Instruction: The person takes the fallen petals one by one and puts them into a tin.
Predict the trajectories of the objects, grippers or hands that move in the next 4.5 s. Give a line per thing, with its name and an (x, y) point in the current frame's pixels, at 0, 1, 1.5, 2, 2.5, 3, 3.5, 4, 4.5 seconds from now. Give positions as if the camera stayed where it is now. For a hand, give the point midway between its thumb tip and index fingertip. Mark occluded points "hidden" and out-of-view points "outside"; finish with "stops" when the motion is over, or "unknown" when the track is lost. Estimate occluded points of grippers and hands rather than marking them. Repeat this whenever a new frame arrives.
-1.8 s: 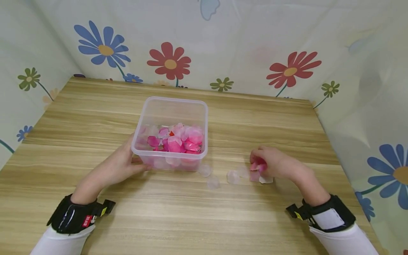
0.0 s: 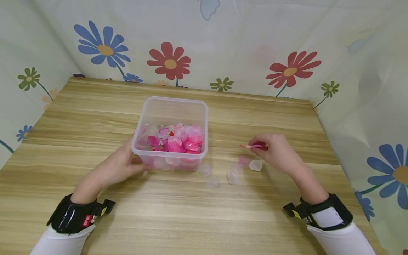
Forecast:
bunch of bright pink petals: (255, 147) (236, 133) (215, 130) (197, 131) (189, 133) (179, 145) stops
right hand: (252, 149) (232, 136) (211, 132) (193, 135) (188, 136) (187, 135) (191, 127) (209, 121) (225, 132)

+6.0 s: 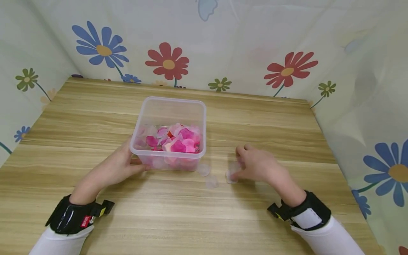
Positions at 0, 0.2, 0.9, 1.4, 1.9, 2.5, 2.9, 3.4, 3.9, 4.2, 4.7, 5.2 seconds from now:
bunch of pale pink and white petals: (233, 171) (234, 171) (235, 170) (236, 168) (237, 167) (234, 164) (231, 153) (222, 135) (205, 130) (192, 137) (187, 143) (185, 144)
right hand: (237, 168) (237, 169) (239, 168) (240, 165) (240, 165) (238, 160) (234, 151) (226, 134) (210, 128) (197, 135) (191, 142) (188, 141)

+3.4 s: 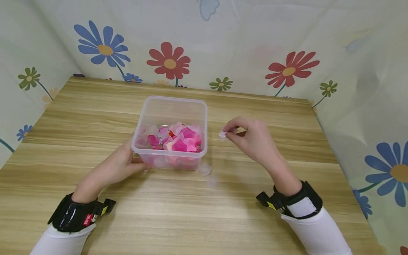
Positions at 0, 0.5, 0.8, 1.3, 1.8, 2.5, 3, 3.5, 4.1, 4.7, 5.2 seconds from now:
bunch of pale pink and white petals: (223, 135) (206, 130) (193, 136) (188, 143) (187, 143) (183, 145) stops
right hand: (227, 134) (211, 128) (198, 135) (192, 141) (190, 140) (198, 129) (217, 126) (215, 157) (212, 173) stops

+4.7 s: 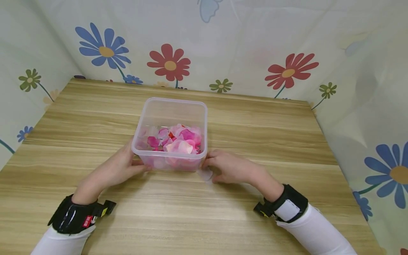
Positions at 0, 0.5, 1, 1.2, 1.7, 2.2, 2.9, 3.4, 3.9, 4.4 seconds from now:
pair of translucent pale petals: (207, 175) (208, 178) (210, 176) (211, 174) (217, 151) (213, 133) (191, 137) (187, 139) (180, 143) (180, 143)
right hand: (211, 173) (212, 176) (214, 176) (215, 173) (221, 153) (216, 135) (198, 137) (193, 140) (195, 138) (212, 128)

